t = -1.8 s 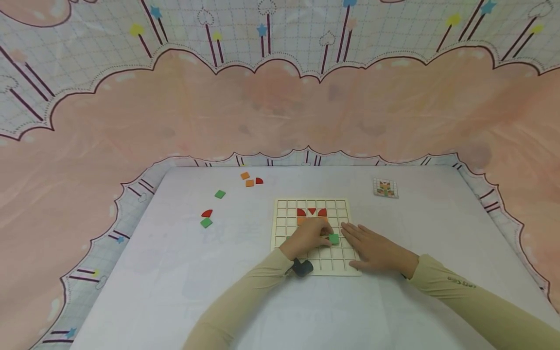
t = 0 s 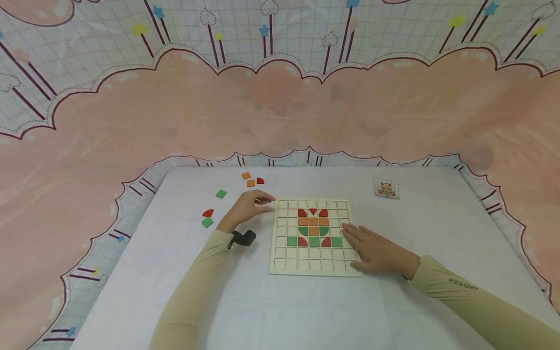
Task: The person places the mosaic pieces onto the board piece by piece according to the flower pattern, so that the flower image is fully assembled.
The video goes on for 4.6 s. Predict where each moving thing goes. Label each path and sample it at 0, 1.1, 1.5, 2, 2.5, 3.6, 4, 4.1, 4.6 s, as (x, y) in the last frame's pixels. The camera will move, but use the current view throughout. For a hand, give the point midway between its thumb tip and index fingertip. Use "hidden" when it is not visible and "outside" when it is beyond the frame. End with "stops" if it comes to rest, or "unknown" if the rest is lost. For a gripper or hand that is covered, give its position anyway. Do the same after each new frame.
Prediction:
green square tile: (221, 193) (222, 193) (222, 192) (221, 193) (222, 193) (238, 197) (268, 208) (276, 212) (306, 237)
left hand: (268, 205) (230, 188) (221, 192) (217, 192) (216, 193) (232, 198) (261, 209) (269, 213) (299, 239)

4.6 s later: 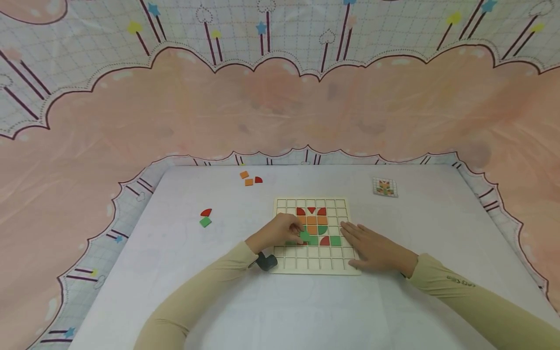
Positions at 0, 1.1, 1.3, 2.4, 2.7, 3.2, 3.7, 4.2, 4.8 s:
green square tile: (304, 236) (313, 251) stops
left hand: (298, 238) (306, 253) (306, 253) (237, 198) (236, 188) (240, 183) (243, 184) stops

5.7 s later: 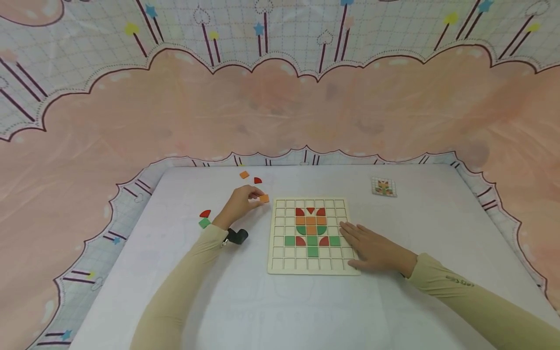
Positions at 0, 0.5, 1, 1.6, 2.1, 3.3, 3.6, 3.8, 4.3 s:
orange square tile: (264, 198) (289, 227) (300, 248) stops
left hand: (258, 200) (283, 228) (295, 249) (296, 253) (277, 222) (240, 173) (241, 174) (243, 174) (240, 179)

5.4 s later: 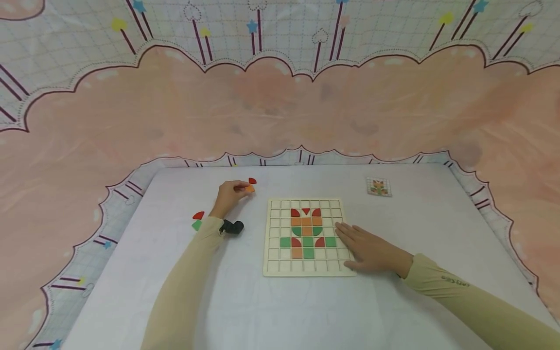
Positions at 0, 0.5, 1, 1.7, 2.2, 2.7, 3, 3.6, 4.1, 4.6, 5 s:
orange square tile: (249, 189) (279, 208) (307, 237) (318, 251) stops
left hand: (245, 189) (275, 209) (302, 239) (314, 252) (310, 252) (312, 254) (309, 251) (268, 192) (248, 178) (247, 184) (247, 187)

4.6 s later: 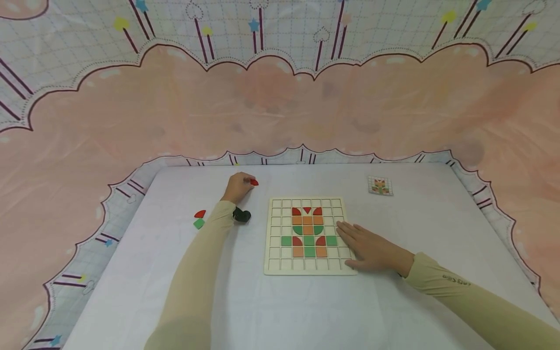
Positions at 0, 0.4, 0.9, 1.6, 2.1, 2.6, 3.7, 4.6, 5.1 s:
red quarter-circle tile: (254, 183) (254, 184) (260, 192) (261, 194) (262, 194) (262, 195) (264, 197) (288, 231) (291, 246)
left hand: (248, 183) (248, 186) (251, 194) (255, 193) (257, 195) (256, 195) (259, 197) (283, 231) (285, 247)

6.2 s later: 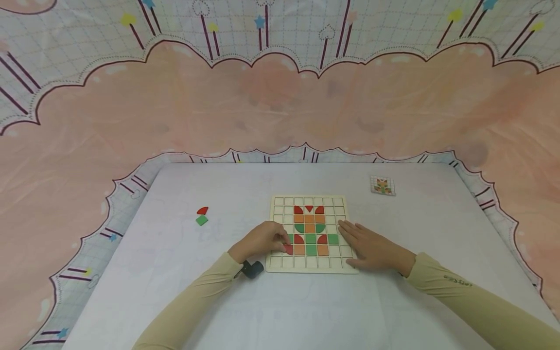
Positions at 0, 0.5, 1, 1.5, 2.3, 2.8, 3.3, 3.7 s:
red quarter-circle tile: (203, 211) (203, 211) (203, 211) (205, 210) (207, 208) (220, 207) (226, 209) (229, 214)
left hand: (282, 249) (276, 240) (242, 211) (204, 202) (200, 206) (214, 208) (220, 210) (223, 212)

